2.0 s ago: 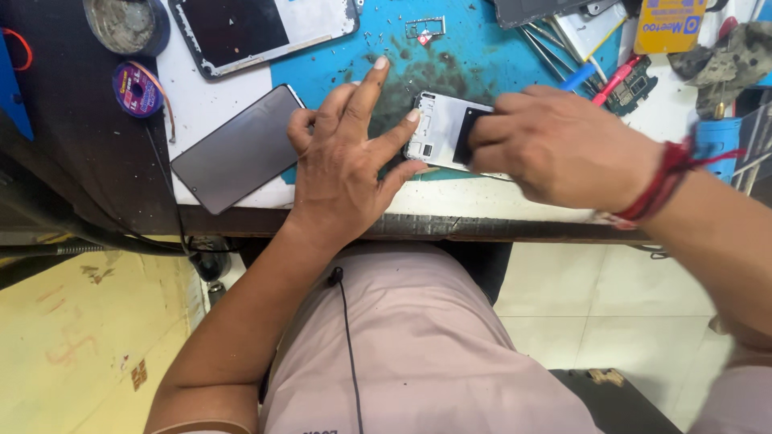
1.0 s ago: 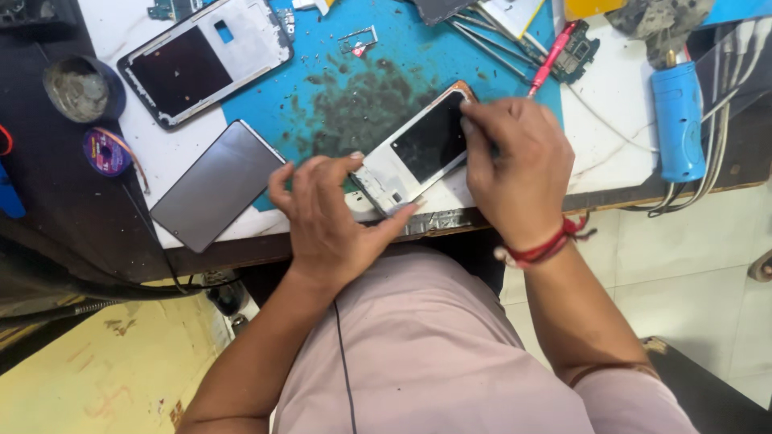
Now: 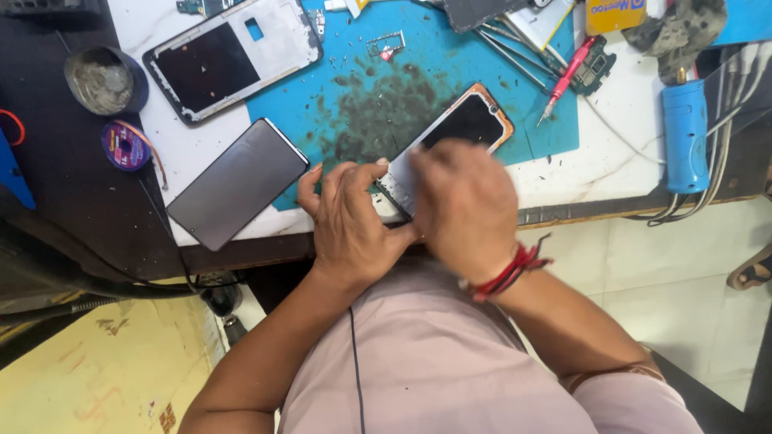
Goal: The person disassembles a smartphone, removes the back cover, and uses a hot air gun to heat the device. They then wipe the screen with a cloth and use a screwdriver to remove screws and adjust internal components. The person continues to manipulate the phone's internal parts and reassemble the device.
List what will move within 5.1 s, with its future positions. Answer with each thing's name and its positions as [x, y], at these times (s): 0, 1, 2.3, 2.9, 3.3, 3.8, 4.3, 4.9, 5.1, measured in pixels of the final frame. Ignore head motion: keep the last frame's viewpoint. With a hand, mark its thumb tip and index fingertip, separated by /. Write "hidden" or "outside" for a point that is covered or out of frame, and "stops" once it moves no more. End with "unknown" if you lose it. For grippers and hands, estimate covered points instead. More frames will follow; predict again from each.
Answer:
silver phone midframe with black panel and orange end: [442, 145] [445, 149] [391, 113] [403, 129] [418, 126] [394, 149] [379, 105] [388, 101] [389, 104]
blue pry tool: hidden [571, 164] hidden hidden [486, 116] [496, 153] hidden hidden hidden
left hand: [429, 221]/[378, 162] [426, 202]/[390, 182] [373, 185]/[337, 147] [380, 197]/[352, 162] [380, 196]/[373, 176] [397, 218]/[341, 136] [318, 138]/[351, 38] [327, 192]/[378, 36] [339, 195]/[384, 38]
right hand: [444, 165]/[427, 137] [525, 149]/[515, 135] [484, 117]/[486, 106] [472, 110]/[467, 104] [462, 112]/[459, 102] [465, 146]/[464, 128] [440, 153]/[437, 139] [426, 159]/[421, 145] [424, 159]/[420, 144]

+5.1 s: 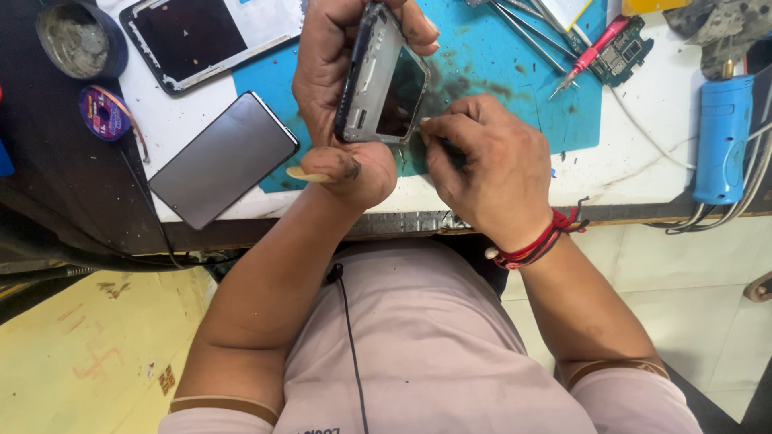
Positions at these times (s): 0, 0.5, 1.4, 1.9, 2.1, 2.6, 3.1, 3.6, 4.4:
silver phone midframe with black panel and orange end: [384, 82] [392, 103] [396, 181] [381, 122] [382, 125] [381, 125] [373, 119] [377, 132] [383, 196]
blue pry tool: hidden hidden [459, 148] [482, 148] [479, 153] [478, 156] [477, 160] [477, 162] [481, 173]
left hand: [314, 186]/[387, 4] [331, 234]/[402, 23] [382, 302]/[422, 118] [302, 262]/[374, 53] [308, 262]/[374, 56] [313, 261]/[375, 59] [303, 253]/[362, 59] [316, 270]/[372, 69] [382, 309]/[417, 138]
right hand: [429, 146]/[425, 128] [424, 154]/[420, 136] [427, 151]/[429, 138] [426, 148]/[421, 133] [423, 150]/[417, 136] [425, 146]/[419, 129] [426, 151]/[421, 131] [424, 154]/[417, 137] [421, 163]/[418, 151]

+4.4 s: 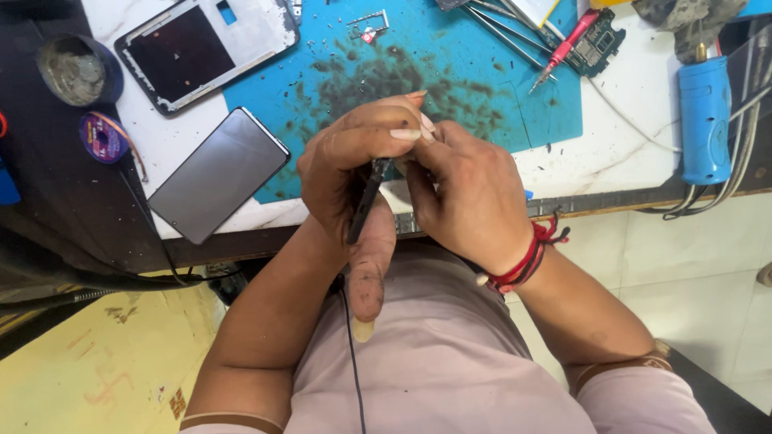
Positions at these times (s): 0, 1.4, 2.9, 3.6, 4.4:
silver phone midframe with black panel and orange end: [369, 197] [361, 106] [357, 118] [349, 127] [349, 131]
blue pry tool: [468, 171] [481, 154] [491, 134] [467, 196] [472, 183]
left hand: [375, 306]/[398, 139] [244, 136]/[357, 31] [254, 175]/[359, 38] [247, 214]/[350, 58] [260, 225]/[349, 58]
right hand: [410, 166]/[406, 154] [427, 150]/[420, 140] [437, 132]/[428, 124] [423, 189]/[409, 169] [415, 191]/[400, 173]

